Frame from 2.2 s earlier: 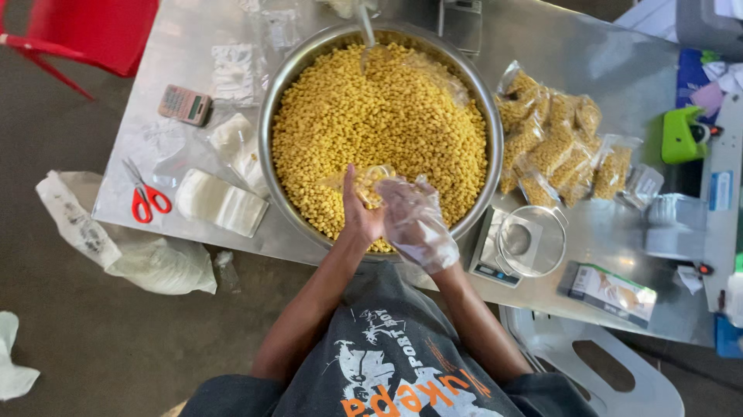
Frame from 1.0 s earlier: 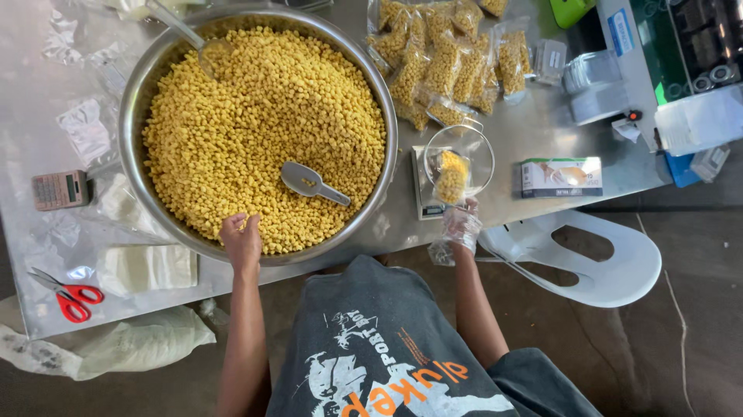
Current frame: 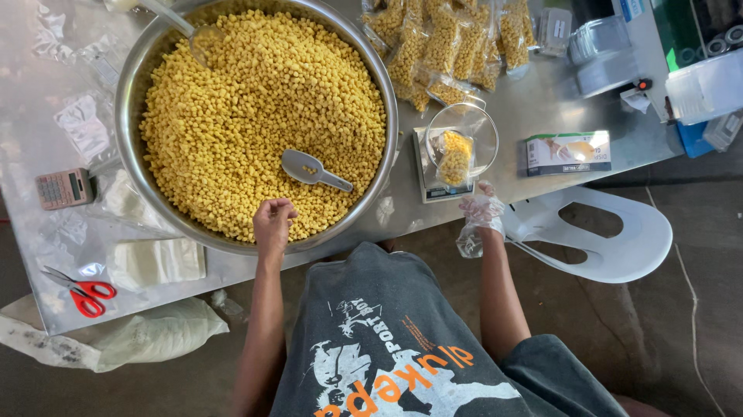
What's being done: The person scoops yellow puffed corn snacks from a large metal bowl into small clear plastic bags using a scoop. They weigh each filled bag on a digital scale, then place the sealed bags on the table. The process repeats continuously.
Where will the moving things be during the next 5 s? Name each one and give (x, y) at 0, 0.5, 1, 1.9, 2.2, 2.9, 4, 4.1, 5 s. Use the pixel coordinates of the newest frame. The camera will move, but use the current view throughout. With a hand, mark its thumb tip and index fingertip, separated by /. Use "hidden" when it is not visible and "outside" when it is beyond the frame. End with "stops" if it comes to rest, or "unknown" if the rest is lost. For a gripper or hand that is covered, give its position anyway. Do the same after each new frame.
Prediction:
small clear plastic snack bag: (454, 158) (457, 160) (294, 184) (227, 208) (237, 212) (246, 241) (272, 254) (272, 253) (257, 246)
left hand: (289, 204)/(289, 202) (305, 211)/(306, 210) (281, 172)/(302, 165) (209, 207)/(220, 197) (228, 199)/(252, 190) (290, 237)/(279, 202) (301, 259)/(291, 244) (290, 259)/(284, 245) (271, 234)/(269, 226)
right hand: (483, 182)/(474, 183) (470, 169)/(476, 166) (346, 176)/(343, 154) (289, 186)/(291, 160) (268, 228)/(246, 203) (283, 245)/(263, 232) (314, 244)/(308, 236) (312, 252)/(303, 244) (292, 233)/(291, 224)

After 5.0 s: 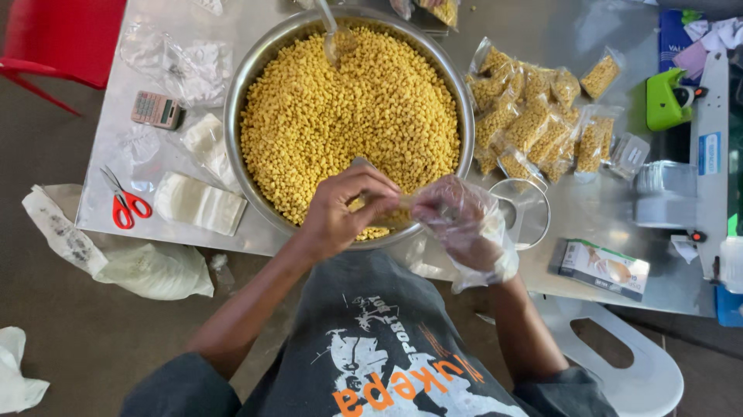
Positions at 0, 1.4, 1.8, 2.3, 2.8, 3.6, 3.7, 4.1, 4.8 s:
small clear plastic snack bag: (397, 208) (398, 222) (400, 211) (391, 220) (499, 160) (540, 91) stops
small clear plastic snack bag: hidden hidden hidden hidden hidden hidden hidden (221, 200) (329, 182)
left hand: (395, 207)/(396, 201) (397, 235)/(396, 223) (388, 223)/(390, 215) (378, 202)/(378, 206) (354, 195)/(352, 183) (238, 212)/(226, 209) (240, 219)/(219, 206) (247, 211)/(238, 213) (349, 225)/(342, 218)
right hand: (410, 214)/(413, 206) (416, 231)/(419, 221) (414, 226)/(425, 213) (418, 230)/(433, 223) (517, 167)/(517, 169) (512, 153)/(517, 148) (488, 175)/(491, 169) (475, 210)/(472, 205) (345, 215)/(336, 203)

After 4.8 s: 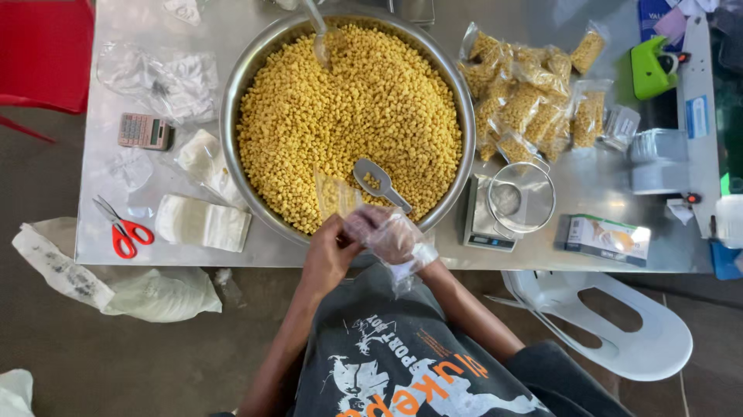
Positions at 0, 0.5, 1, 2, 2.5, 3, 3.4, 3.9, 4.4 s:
gray plastic scoop: (378, 183) (378, 183) (378, 183) (378, 183) (381, 182) (373, 175) (382, 165) (376, 168) (391, 156)
small clear plastic snack bag: (338, 199) (399, 208) (401, 221) (300, 174) (263, 197) (265, 186) (300, 170) (329, 162) (343, 167)
left hand: (362, 242)/(354, 235) (405, 236)/(389, 237) (397, 225)/(380, 238) (350, 179)/(344, 171) (273, 185)/(274, 185) (270, 173)/(274, 174) (297, 147)/(300, 156) (330, 137)/(341, 147) (317, 146)/(344, 153)
right hand: (357, 231)/(347, 220) (402, 228)/(397, 235) (409, 249)/(402, 235) (366, 244)/(363, 201) (397, 199)/(404, 196) (370, 185)/(375, 174) (396, 193)/(404, 170) (396, 193)/(403, 185) (414, 152)/(420, 157)

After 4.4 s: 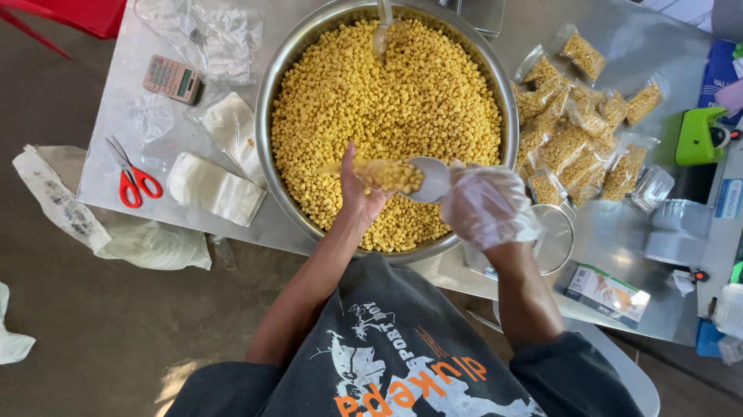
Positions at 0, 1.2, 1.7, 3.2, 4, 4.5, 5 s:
gray plastic scoop: (427, 181) (415, 184) (398, 173) (408, 204) (441, 183) (405, 195) (405, 195)
small clear plastic snack bag: (369, 174) (342, 165) (359, 170) (334, 163) (352, 169) (370, 173) (506, 217)
left hand: (348, 148)/(372, 158) (355, 146)/(353, 153) (346, 150)/(374, 155) (332, 149)/(345, 150) (348, 152)/(365, 157) (368, 163)/(381, 165) (398, 193)/(401, 205)
right hand: (454, 183)/(458, 188) (438, 206)/(442, 183) (423, 187)/(426, 167) (425, 211)/(429, 202) (461, 211)/(469, 181) (417, 201)/(424, 184) (567, 245)/(547, 227)

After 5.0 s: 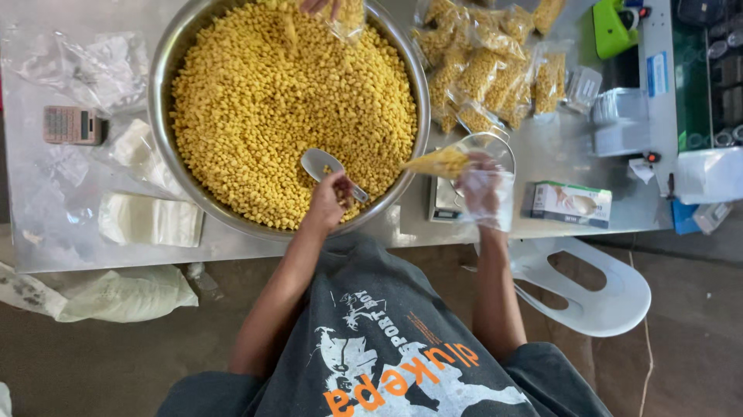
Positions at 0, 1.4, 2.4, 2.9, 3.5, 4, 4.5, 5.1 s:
small clear plastic snack bag: (443, 163) (472, 176) (473, 177) (389, 157) (279, 167) (258, 172) (286, 176) (286, 192)
left hand: (337, 172)/(344, 183) (273, 176)/(271, 181) (296, 196)/(293, 196) (357, 155)/(379, 157) (278, 164)/(280, 159) (258, 166)/(258, 162) (267, 171)/(277, 165) (307, 211)/(289, 169)
right hand: (500, 171)/(481, 160) (493, 219)/(505, 212) (478, 202)/(486, 201) (439, 171)/(431, 156) (316, 195)/(318, 172) (308, 191)/(303, 175) (314, 197)/(309, 153) (312, 207)/(300, 192)

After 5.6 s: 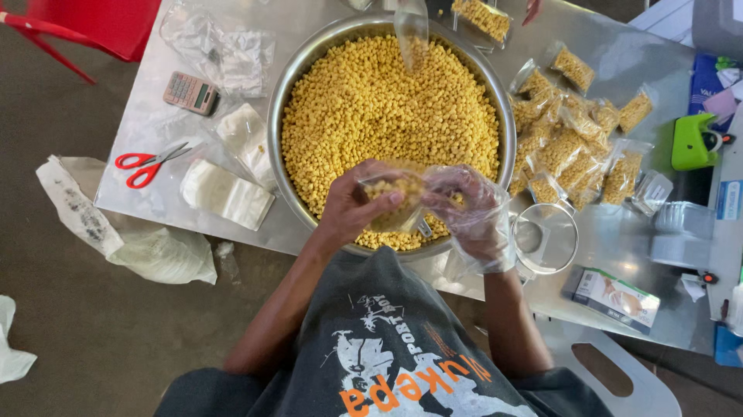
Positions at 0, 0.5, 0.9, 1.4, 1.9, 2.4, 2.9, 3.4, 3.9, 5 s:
small clear plastic snack bag: (396, 198) (402, 204) (411, 214) (424, 211) (422, 216) (424, 209) (425, 209) (425, 210) (402, 220) (605, 125)
left hand: (400, 197)/(401, 177) (417, 211)/(421, 203) (413, 217)/(418, 196) (418, 217)/(423, 201) (423, 226)/(424, 209) (424, 223)/(424, 207) (422, 220)/(420, 208) (423, 220)/(427, 211) (402, 198)/(404, 192) (244, 202)/(230, 195)
right hand: (421, 200)/(428, 186) (432, 200)/(436, 189) (434, 206)/(447, 198) (433, 205)/(440, 193) (429, 214)/(439, 204) (433, 220)/(438, 209) (433, 220)/(437, 206) (430, 215)/(441, 201) (429, 221)/(449, 222) (448, 193)/(447, 196)

